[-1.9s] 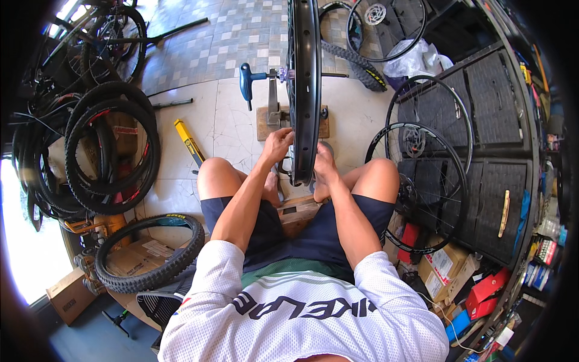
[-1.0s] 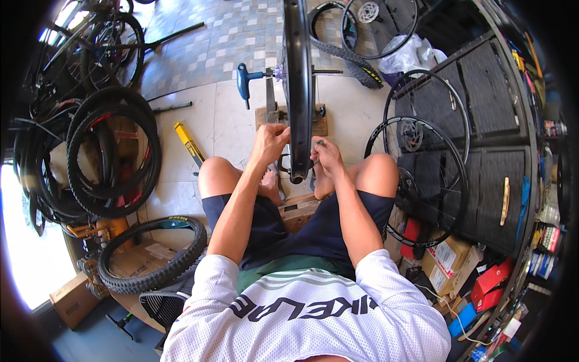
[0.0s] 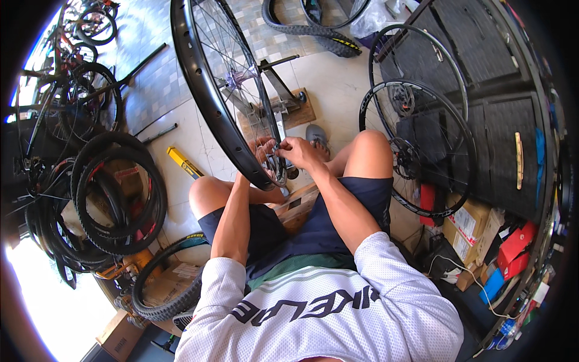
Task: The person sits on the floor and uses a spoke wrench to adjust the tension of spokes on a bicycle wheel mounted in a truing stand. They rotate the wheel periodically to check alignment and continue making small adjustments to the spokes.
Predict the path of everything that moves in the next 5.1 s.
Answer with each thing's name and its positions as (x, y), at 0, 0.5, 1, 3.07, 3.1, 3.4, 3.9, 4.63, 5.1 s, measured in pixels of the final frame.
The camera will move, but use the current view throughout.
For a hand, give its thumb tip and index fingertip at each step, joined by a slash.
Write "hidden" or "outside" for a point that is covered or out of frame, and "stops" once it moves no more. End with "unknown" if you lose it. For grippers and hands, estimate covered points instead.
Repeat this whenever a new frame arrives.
black bicycle wheel with purple hub: (230, 87) (259, 82) (269, 78) (247, 89) (245, 89) (232, 86) (228, 84) (245, 87) (263, 81)
small spoke wrench: (277, 148) hidden hidden (294, 140) (293, 141) (285, 139) (283, 147) (283, 147) hidden
left hand: (272, 141)/(273, 141) (278, 144)/(274, 148) (274, 134)/(271, 141) (260, 134)/(258, 142) (261, 135)/(259, 143) (258, 134)/(259, 141) (275, 142)/(275, 142) (284, 144)/(275, 148) (278, 144)/(274, 146)
right hand: (277, 151)/(282, 149) (281, 149)/(290, 144) (280, 149)/(287, 143) (291, 140)/(294, 139) (291, 141)/(294, 140) (281, 144)/(287, 146) (279, 152)/(287, 153) (280, 154)/(287, 146) (282, 156)/(283, 150)

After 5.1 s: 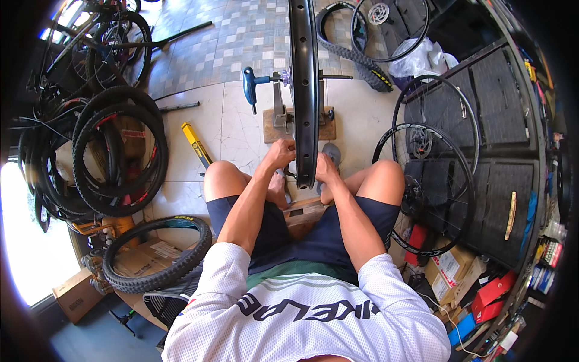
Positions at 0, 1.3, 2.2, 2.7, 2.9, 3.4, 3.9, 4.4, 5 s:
left hand: (300, 151)/(295, 152) (294, 129)/(298, 129) (299, 132)/(299, 140) (294, 128)/(294, 130) (299, 133)/(300, 131) (296, 122)/(298, 140) (279, 68)/(278, 58) (288, 132)/(289, 134) (298, 113)/(300, 128)
right hand: (303, 163)/(304, 158) (313, 148)/(316, 150) stops

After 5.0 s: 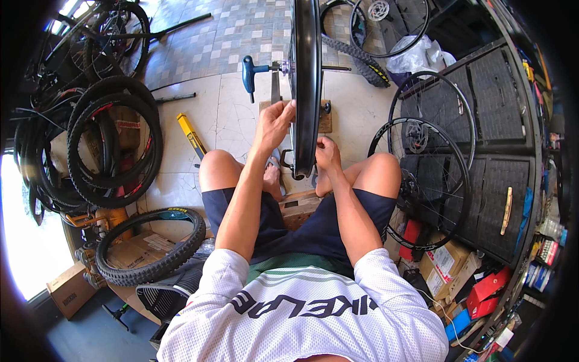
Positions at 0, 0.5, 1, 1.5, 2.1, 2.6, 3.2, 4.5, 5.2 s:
left hand: (295, 102)/(296, 117) (273, 90)/(277, 95) (288, 115)/(291, 125) (268, 80)/(278, 88) (284, 122)/(284, 122) (286, 129)/(286, 129) (285, 131)/(286, 132) (298, 117)/(296, 123) (291, 127)/(293, 120)

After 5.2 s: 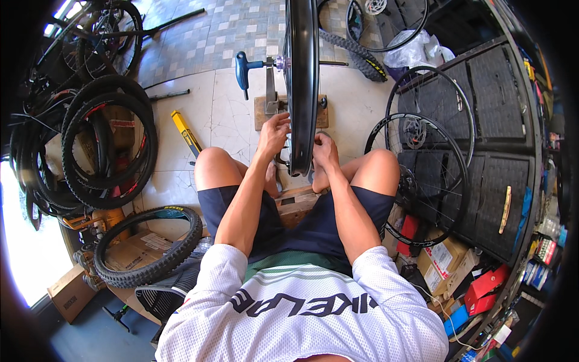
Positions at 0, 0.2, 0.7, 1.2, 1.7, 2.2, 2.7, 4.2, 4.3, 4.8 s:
black bicycle wheel with purple hub: (301, 78) (301, 78) (277, 77) (275, 74) (288, 80) (300, 81) stops
small spoke wrench: (318, 140) (317, 141) (298, 138) (297, 139) hidden hidden hidden hidden hidden hidden
left hand: (287, 124)/(290, 116) (287, 123)/(289, 111) (282, 129)/(281, 127) (289, 131)/(286, 131) (289, 139)/(285, 141) (287, 137)/(285, 139) (285, 127)/(287, 133) (288, 133)/(288, 130) (292, 135)/(291, 132) (288, 141)/(284, 142)
right hand: (306, 138)/(311, 142) (306, 139)/(310, 143) (298, 142)/(302, 142) (294, 143)/(300, 142) (292, 144)/(296, 141) (288, 146)/(298, 140) (290, 144)/(291, 142) (298, 143)/(294, 133) (298, 145)/(295, 134) (297, 143)/(297, 139)

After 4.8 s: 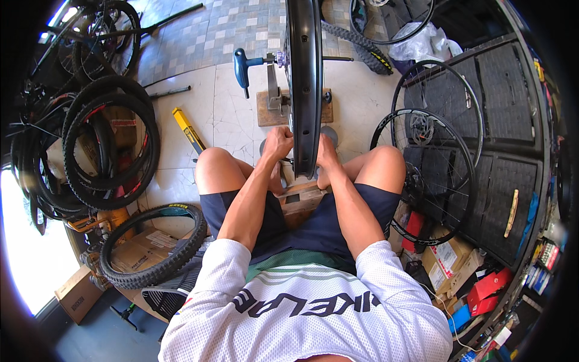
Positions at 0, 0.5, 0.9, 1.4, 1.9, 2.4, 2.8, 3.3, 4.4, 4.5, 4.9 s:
black bicycle wheel with purple hub: (305, 78) (296, 76) (304, 80) (301, 80) (286, 78) (294, 79) (311, 80) (307, 79) stops
left hand: (293, 138)/(289, 139) (288, 117)/(291, 121) (298, 128)/(298, 126) (289, 123)/(290, 122) (293, 125)/(292, 124) (297, 128)/(293, 124) (298, 137)/(293, 136) (298, 133)/(292, 136) (288, 123)/(287, 130) (290, 122)/(289, 130) (296, 133)/(294, 132)

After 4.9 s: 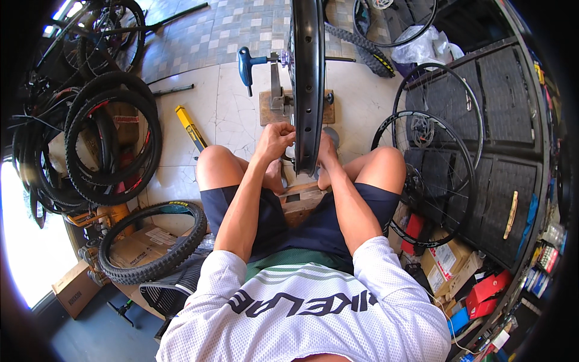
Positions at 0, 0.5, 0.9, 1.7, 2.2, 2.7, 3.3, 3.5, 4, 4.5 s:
black bicycle wheel with purple hub: (308, 78) (300, 78) (299, 78) (311, 77) (311, 78) (307, 77) (303, 77) (293, 76) (301, 76) (303, 75)
left hand: (299, 131)/(297, 130) (297, 125)/(295, 122) (298, 127)/(297, 120) (297, 133)/(293, 135) (293, 117)/(293, 126) (297, 130)/(298, 128) (301, 126)/(299, 122) (296, 126)/(293, 123) (300, 131)/(297, 127) (298, 131)/(292, 133)

